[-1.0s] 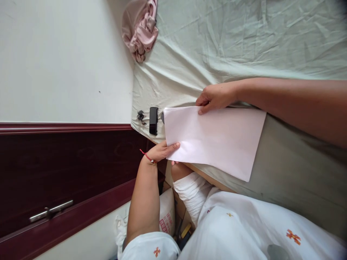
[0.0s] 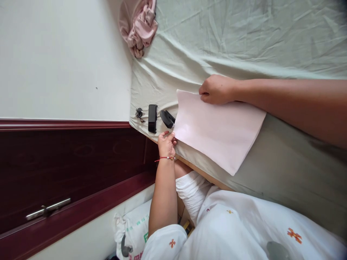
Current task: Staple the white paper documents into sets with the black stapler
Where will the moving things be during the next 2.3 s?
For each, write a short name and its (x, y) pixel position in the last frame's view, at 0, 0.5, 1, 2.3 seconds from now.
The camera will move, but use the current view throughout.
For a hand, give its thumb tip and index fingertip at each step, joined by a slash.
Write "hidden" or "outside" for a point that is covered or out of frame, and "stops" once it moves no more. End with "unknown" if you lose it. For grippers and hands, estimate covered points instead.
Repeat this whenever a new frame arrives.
stack of white paper sheets: (219, 130) (218, 126) (219, 124) (218, 118)
left hand: (175, 131)/(167, 132) (170, 128)/(164, 121) (170, 125)/(167, 119) (174, 132)/(175, 133)
right hand: (203, 99)/(206, 104) (204, 97)/(205, 101) (206, 92)/(208, 95) (205, 84)/(208, 90)

